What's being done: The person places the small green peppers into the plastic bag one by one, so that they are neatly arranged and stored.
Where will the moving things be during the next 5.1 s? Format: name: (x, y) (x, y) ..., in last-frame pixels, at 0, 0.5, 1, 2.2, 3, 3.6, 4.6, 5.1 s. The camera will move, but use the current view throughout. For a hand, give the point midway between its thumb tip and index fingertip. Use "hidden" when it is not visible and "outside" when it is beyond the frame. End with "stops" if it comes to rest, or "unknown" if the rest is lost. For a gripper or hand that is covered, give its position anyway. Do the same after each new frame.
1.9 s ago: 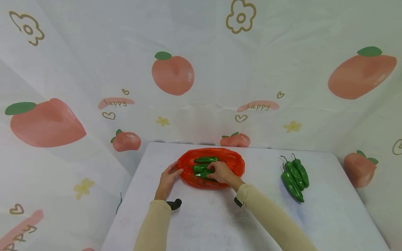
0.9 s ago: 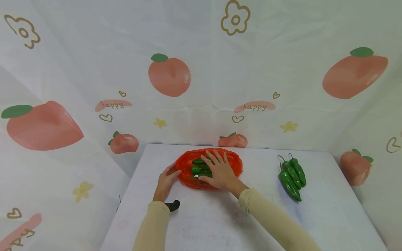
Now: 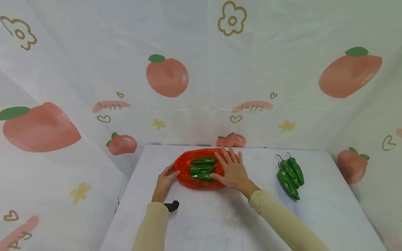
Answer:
small green pepper: (287, 184) (287, 184) (287, 184) (287, 184) (287, 184) (286, 182) (284, 180) (281, 176)
right hand: (212, 165) (222, 165) (233, 165) (259, 169) (277, 174) (286, 182) (287, 181) (285, 177)

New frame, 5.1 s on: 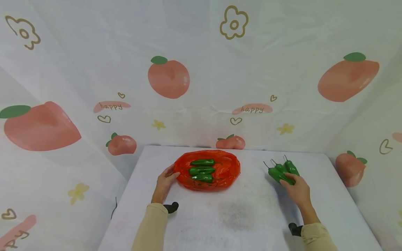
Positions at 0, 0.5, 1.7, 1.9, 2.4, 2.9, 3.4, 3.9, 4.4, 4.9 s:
small green pepper: (280, 177) (277, 170) (258, 156) (252, 155) (242, 154) (233, 154) (223, 157) (214, 155) (209, 156) (203, 159)
right hand: (284, 179) (282, 171) (260, 155) (254, 154) (244, 153) (235, 153) (225, 155) (216, 155) (212, 155) (208, 158)

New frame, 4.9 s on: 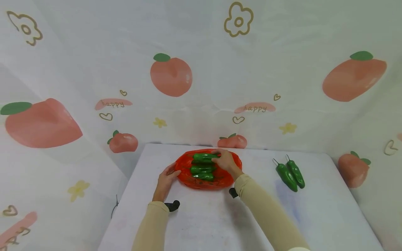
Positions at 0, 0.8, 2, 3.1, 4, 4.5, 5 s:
right hand: (210, 157) (208, 156) (208, 153) (217, 153) (231, 156) (238, 157) (246, 159)

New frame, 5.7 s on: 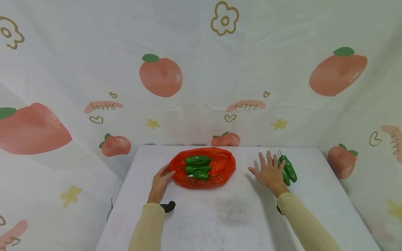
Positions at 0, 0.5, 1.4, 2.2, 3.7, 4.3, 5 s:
small green pepper: (285, 177) (285, 177) (278, 167) (278, 167) (278, 157) (270, 149) (258, 147)
right hand: (254, 161) (264, 166) (282, 168) (283, 173) (282, 159) (274, 152) (260, 150)

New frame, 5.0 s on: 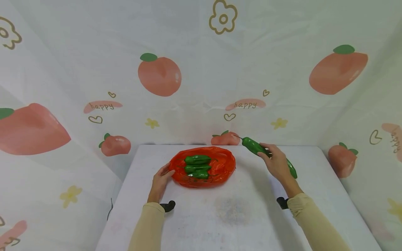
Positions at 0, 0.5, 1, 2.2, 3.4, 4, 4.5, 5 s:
small green pepper: (256, 147) (245, 148) (235, 149) (208, 161) (197, 163) (195, 162) (196, 163) (196, 167)
right hand: (259, 149) (248, 149) (238, 151) (212, 161) (198, 163) (197, 164) (198, 163) (198, 160)

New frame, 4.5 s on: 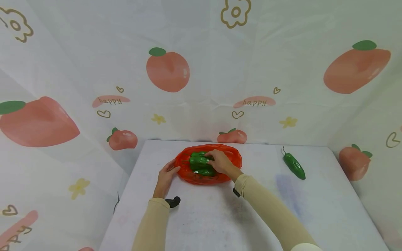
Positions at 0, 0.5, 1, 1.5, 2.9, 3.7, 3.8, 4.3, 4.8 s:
right hand: (204, 161) (204, 158) (206, 150) (212, 149) (237, 152) (254, 158) (256, 159) (271, 159) (283, 159)

